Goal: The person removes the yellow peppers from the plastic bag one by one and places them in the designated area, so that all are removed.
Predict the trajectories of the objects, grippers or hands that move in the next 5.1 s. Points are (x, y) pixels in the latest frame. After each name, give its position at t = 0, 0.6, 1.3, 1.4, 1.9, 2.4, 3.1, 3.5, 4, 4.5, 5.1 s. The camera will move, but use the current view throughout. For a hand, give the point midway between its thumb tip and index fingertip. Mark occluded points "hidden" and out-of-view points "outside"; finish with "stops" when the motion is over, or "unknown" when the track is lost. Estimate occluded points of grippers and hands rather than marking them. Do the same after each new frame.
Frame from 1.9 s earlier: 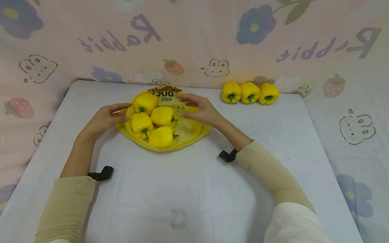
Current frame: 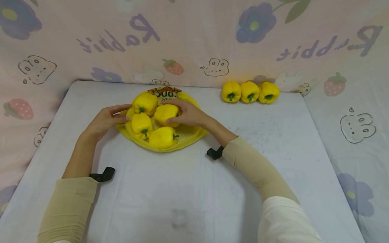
yellow bell pepper: (167, 115) (178, 108) (194, 107) (198, 107) (211, 109) (223, 112) (235, 112) stops
right hand: (164, 111) (176, 104) (195, 104) (199, 104) (213, 106) (226, 108) (238, 107) (239, 105) (237, 103) (241, 98) (222, 102)

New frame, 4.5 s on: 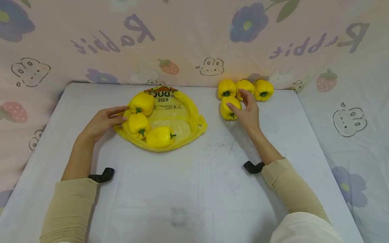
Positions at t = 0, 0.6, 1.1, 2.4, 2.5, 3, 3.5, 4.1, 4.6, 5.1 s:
yellow bell pepper: (159, 137) (159, 137) (159, 137) (159, 137) (159, 137) (159, 138) (160, 136) (168, 127) (185, 116) (201, 106)
right hand: (236, 96) (218, 100) (201, 105) (161, 129) (160, 130) (155, 137) (157, 136) (166, 126) (183, 113) (199, 103)

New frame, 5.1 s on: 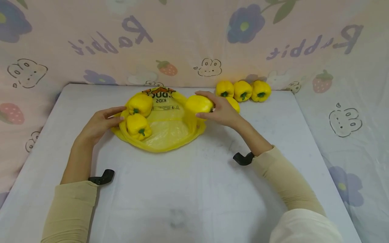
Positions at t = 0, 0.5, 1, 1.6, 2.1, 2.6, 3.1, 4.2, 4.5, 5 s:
yellow bell pepper: (199, 107) (220, 95) (234, 92) (248, 94) (252, 99) (249, 105) (249, 108) stops
right hand: (197, 103) (219, 91) (235, 85) (251, 87) (254, 93) (251, 98) (250, 101) (250, 95) (240, 93) (220, 93)

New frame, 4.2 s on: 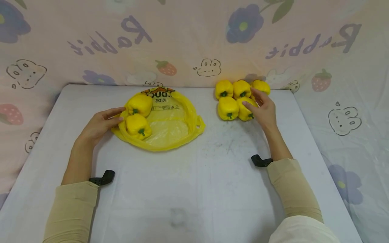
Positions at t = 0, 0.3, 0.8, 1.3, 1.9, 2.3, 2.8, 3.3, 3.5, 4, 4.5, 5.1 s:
yellow bell pepper: (139, 105) (139, 105) (139, 105) (139, 105) (139, 105) (139, 105) (139, 105) (139, 105) (139, 104) (139, 104) (141, 102) (150, 101)
right hand: (250, 94) (239, 92) (219, 93) (200, 93) (177, 95) (165, 97) (153, 99) (144, 99) (144, 99) (142, 100) (145, 97) (153, 96)

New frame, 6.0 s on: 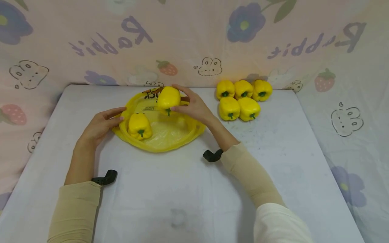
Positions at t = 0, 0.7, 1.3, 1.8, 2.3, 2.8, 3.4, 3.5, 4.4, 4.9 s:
yellow bell pepper: (168, 99) (191, 97) (211, 97) (227, 96) (244, 94) (260, 94) (276, 98) (276, 101) (269, 109) (268, 110)
right hand: (173, 96) (196, 93) (215, 92) (232, 91) (250, 88) (267, 86) (283, 91) (284, 93) (277, 102) (278, 101)

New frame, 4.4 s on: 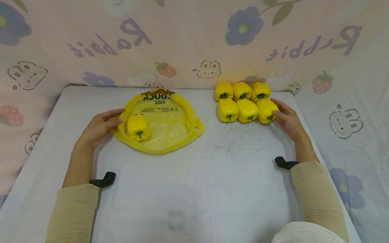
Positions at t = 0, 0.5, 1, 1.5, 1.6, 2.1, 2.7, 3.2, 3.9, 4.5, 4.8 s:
right hand: (275, 104) (276, 103) (280, 95) (266, 91) (262, 90) (234, 95) (207, 99) (187, 104) (159, 112) (142, 119) (139, 121)

